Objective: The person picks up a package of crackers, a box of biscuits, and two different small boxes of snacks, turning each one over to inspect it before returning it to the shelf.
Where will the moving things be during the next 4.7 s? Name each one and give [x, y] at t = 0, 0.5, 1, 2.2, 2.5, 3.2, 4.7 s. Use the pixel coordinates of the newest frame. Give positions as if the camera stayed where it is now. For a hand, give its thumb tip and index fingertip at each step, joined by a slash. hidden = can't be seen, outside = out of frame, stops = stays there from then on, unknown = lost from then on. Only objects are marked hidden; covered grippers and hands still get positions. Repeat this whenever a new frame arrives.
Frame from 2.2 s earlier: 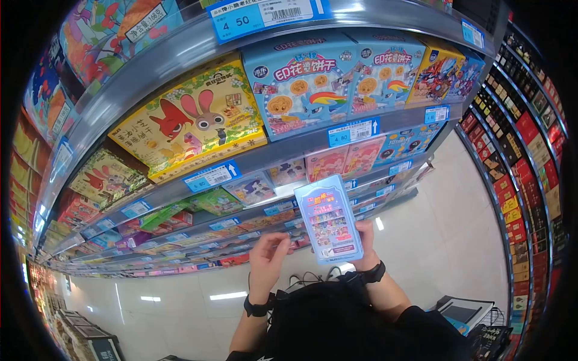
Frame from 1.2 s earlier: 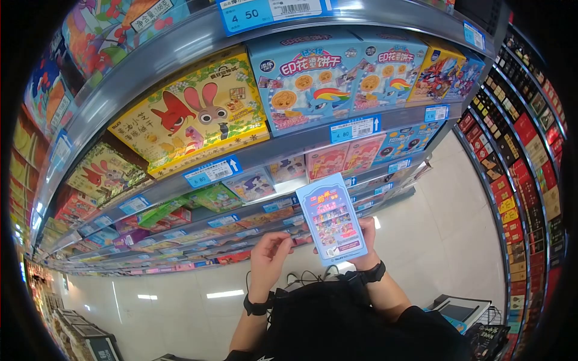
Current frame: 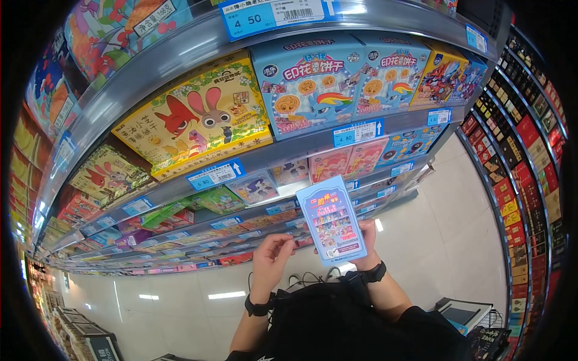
light blue pony snack box: [331, 220] [330, 220] [329, 220] [322, 224] [306, 233] [295, 226] [307, 218]
left hand: [289, 244]/[290, 237] [290, 242]/[289, 237] [289, 243]/[290, 240] [253, 234]/[281, 226] [283, 244]/[285, 227] [279, 242]/[277, 224] [278, 239]/[265, 220]

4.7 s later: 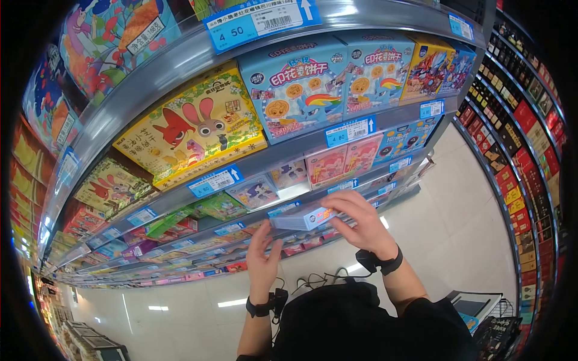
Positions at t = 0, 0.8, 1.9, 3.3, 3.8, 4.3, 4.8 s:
light blue pony snack box: [304, 218] [291, 187] [280, 183] stops
green cartoon snack box: [168, 223] [168, 223] [168, 223] [163, 225] [160, 239] [171, 262] [176, 265]
left hand: [280, 242]/[267, 223] [278, 246]/[268, 229] [260, 200]/[247, 179] [143, 229]/[162, 227] [149, 252]/[158, 249] [160, 270]/[165, 262] [174, 267]/[172, 253]
right hand: [333, 220]/[325, 203] [315, 194]/[305, 178] [302, 185]/[289, 170] [204, 252]/[204, 241] [209, 247]/[211, 235] [202, 265]/[203, 244] [204, 268]/[203, 240]

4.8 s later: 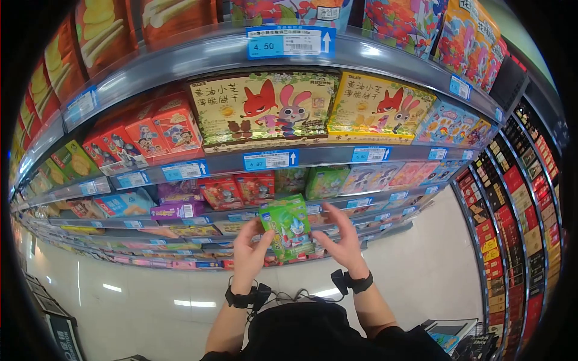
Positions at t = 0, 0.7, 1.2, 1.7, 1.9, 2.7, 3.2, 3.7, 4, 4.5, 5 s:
green cartoon snack box: [287, 227] [294, 204] [294, 192] [295, 189] [298, 204] [300, 230] [299, 232] [299, 235] [301, 231] [318, 228] [324, 227]
left hand: [271, 233]/[265, 218] [260, 211]/[253, 188] [251, 200]/[244, 174] [251, 199]/[243, 174] [271, 214]/[258, 186] [278, 242]/[279, 235] [277, 244]/[275, 235] [280, 248]/[273, 234] [293, 252]/[281, 236] [285, 250]/[286, 245] [294, 253]/[293, 248]
right hand: [314, 236]/[322, 206] [321, 212]/[315, 194] [319, 200]/[311, 183] [313, 199]/[308, 181] [322, 215]/[315, 197] [300, 262]/[314, 221] [299, 264]/[310, 225] [299, 263]/[313, 224] [292, 266]/[316, 216] [341, 237]/[314, 231] [350, 237]/[322, 230]

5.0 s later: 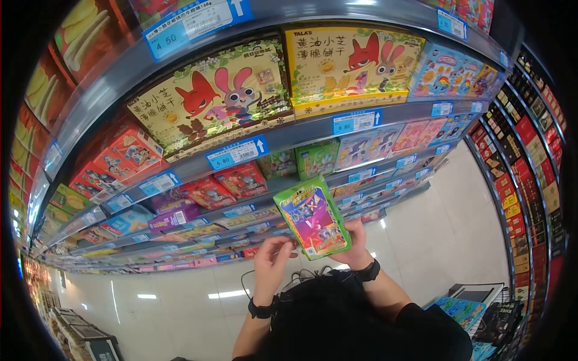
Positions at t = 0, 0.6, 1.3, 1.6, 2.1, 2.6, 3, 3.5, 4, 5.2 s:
green cartoon snack box: [312, 218] [295, 231] [291, 232] [289, 225] [297, 219] [309, 219] [308, 221] [277, 220] [292, 246] [277, 176]
left hand: [289, 246]/[289, 240] [299, 260]/[274, 222] [301, 258]/[279, 220] [297, 254]/[271, 218] [287, 248]/[267, 222] [304, 261]/[289, 229] [306, 263]/[290, 230] [297, 247]/[280, 221] [283, 273]/[291, 244] [263, 230]/[245, 213]
right hand: [349, 221]/[316, 217] [315, 253]/[299, 214] [309, 260]/[298, 213] [304, 256]/[299, 207] [300, 239]/[304, 204] [322, 209]/[303, 218] [320, 209]/[300, 218] [302, 234]/[294, 212] [299, 233]/[287, 201] [288, 187]/[275, 175]

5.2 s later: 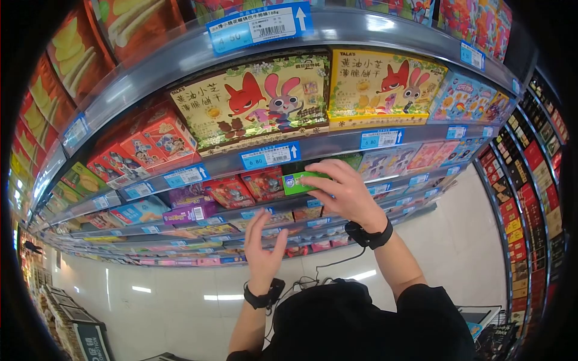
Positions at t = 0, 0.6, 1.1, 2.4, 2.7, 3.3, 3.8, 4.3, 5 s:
left hand: [284, 233]/[268, 214] [278, 197]/[268, 171] [272, 200]/[268, 171] [181, 237]/[162, 222] [172, 232]/[154, 213] [170, 224]/[162, 206] [173, 219]/[166, 203] [176, 213]/[167, 199] [174, 220]/[166, 205]
right hand: [314, 193]/[305, 180] [313, 187]/[305, 174] [314, 177]/[304, 162] [249, 244]/[247, 231] [204, 229]/[209, 204] [204, 223]/[217, 199] [198, 216]/[210, 198] [196, 209]/[215, 194] [192, 220]/[207, 200]

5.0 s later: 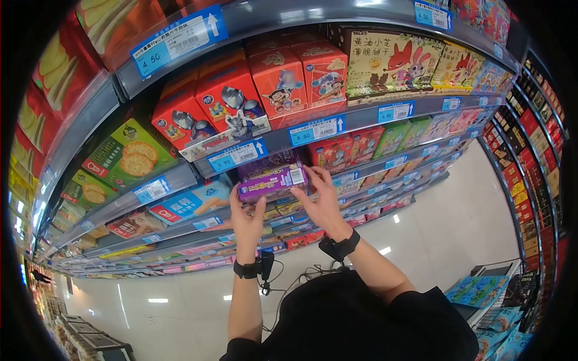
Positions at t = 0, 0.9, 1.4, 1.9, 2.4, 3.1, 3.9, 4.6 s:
stack of purple Ultraman snack boxes: [272, 183] [276, 187] [276, 191] [279, 197] [284, 210] [257, 221] [253, 246] [257, 255]
left hand: [262, 198]/[242, 185] [264, 196]/[242, 181] [246, 192]/[243, 184] [266, 203]/[253, 192] [249, 217]/[251, 203] [257, 230]/[248, 218] [254, 257]/[243, 245] [258, 266]/[244, 248]
right hand: [294, 191]/[305, 167] [295, 197]/[305, 168] [296, 193]/[305, 168] [299, 189]/[308, 170] [302, 205]/[305, 184] [280, 224]/[281, 209] [254, 178]/[244, 136] [230, 124]/[232, 109]

